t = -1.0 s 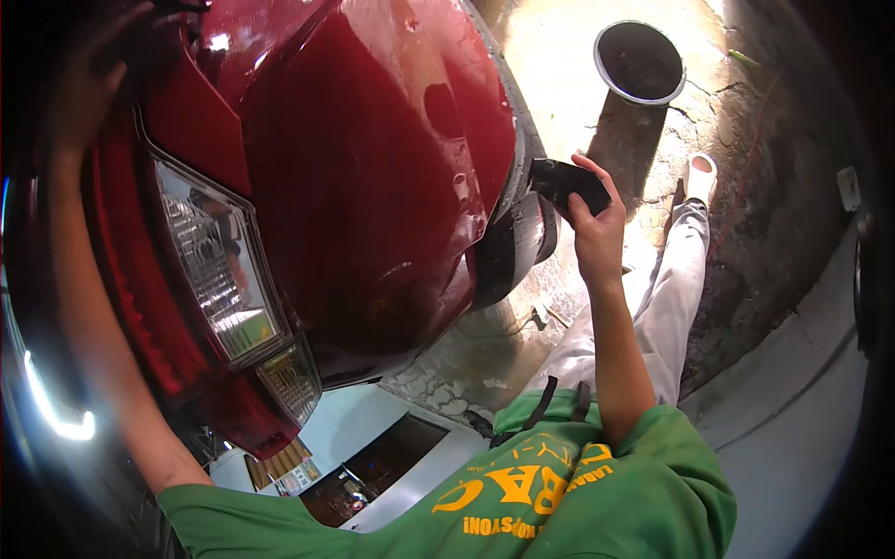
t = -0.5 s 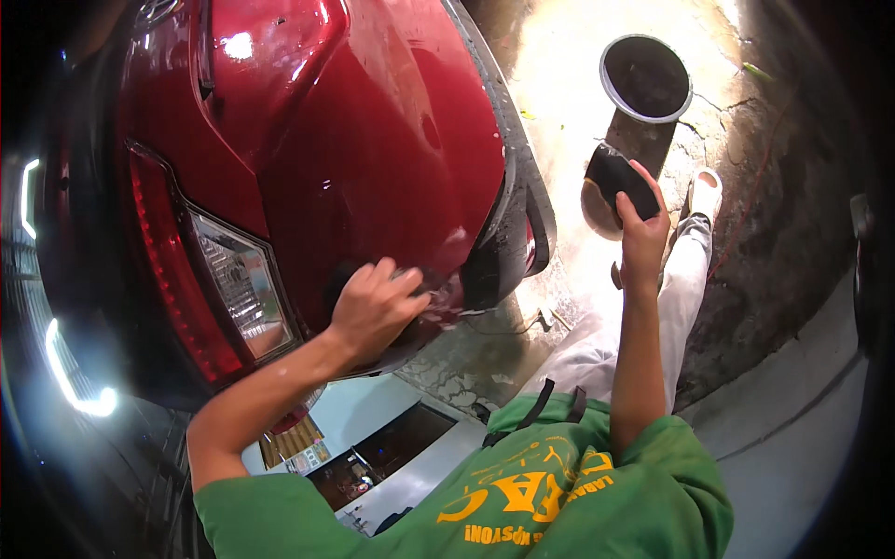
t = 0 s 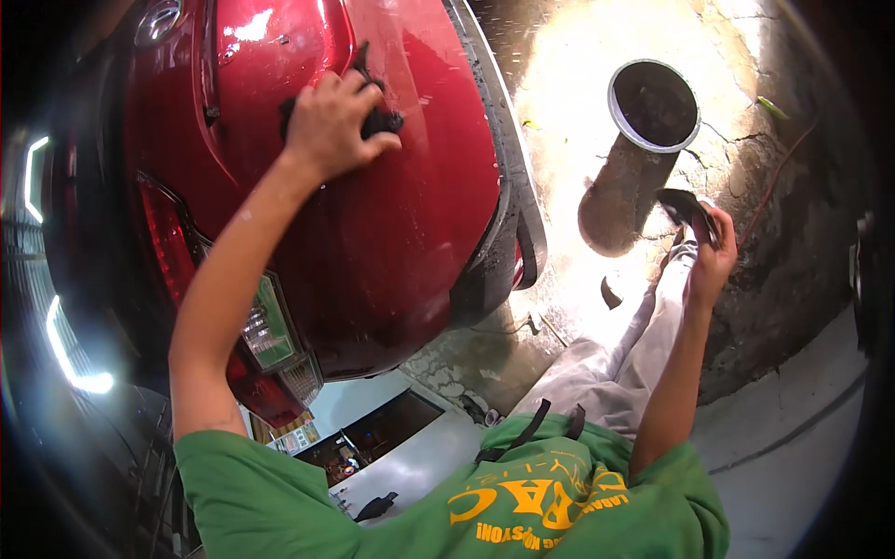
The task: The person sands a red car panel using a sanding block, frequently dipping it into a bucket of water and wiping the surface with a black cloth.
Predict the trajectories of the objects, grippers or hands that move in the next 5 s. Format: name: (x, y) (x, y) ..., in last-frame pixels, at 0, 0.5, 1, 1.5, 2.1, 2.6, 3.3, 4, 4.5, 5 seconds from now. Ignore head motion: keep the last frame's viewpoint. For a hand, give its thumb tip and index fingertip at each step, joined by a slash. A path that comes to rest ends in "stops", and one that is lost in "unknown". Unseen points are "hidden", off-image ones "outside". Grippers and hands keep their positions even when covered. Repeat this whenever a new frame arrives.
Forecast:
black and yellow sanding block: (689, 214) (661, 220) (499, 285) (522, 239) (456, 121) (400, 43) (360, 254) (411, 28) (382, 77) (395, 149)
black cloth: (344, 115) (476, 230) (434, 303) (331, 293) (106, 133) (96, 176) (92, 202) (90, 189) (89, 206) (91, 216)
left hand: (389, 126)/(372, 98) (517, 242)/(531, 189) (466, 302)/(465, 280) (378, 299)/(356, 289) (127, 106)/(108, 111) (108, 142)/(99, 152) (100, 168)/(99, 171) (99, 164)/(97, 163) (92, 188)/(88, 187) (89, 197)/(84, 193)
right hand: (695, 217)/(706, 204) (663, 212)/(672, 199) (526, 299)/(521, 269) (522, 252)/(536, 224) (448, 127)/(447, 99) (388, 60)/(401, 29) (371, 280)/(349, 234) (396, 45)/(408, 17) (389, 80)/(391, 45) (389, 181)/(393, 126)

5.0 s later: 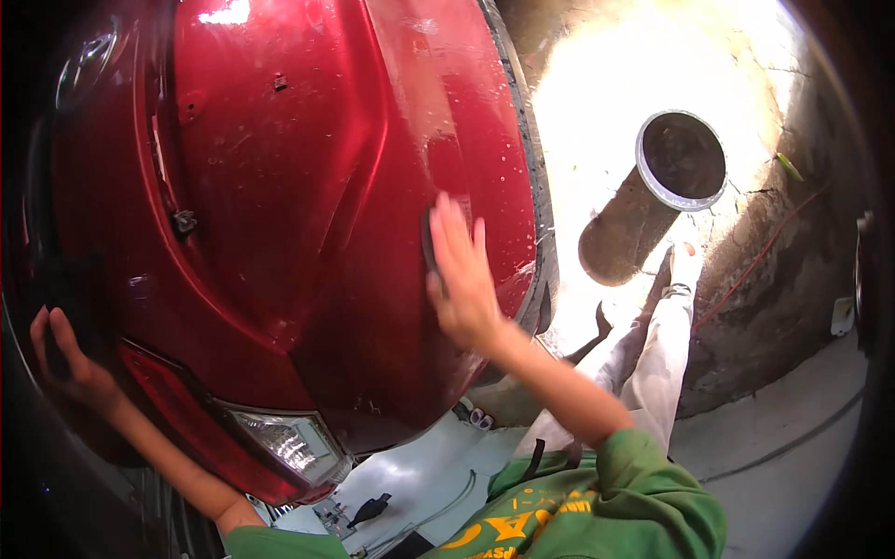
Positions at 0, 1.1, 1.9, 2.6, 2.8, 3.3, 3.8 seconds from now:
black and yellow sanding block: (436, 240) (399, 223) (424, 248) (463, 328) (448, 150) (434, 120) (433, 80)
black cloth: (66, 335) (46, 267) (57, 276) (69, 284) (62, 288) (77, 283) (69, 263)
left hand: (57, 315)/(50, 304) (57, 244)/(47, 201) (63, 246)/(60, 250) (81, 246)/(71, 234) (72, 253)/(64, 243) (87, 239)/(77, 229) (89, 235)/(78, 227)
right hand: (428, 276)/(436, 213) (408, 270)/(393, 216) (436, 275)/(426, 232) (452, 352)/(464, 310) (445, 184)/(452, 134) (432, 159)/(437, 103) (433, 112)/(440, 70)

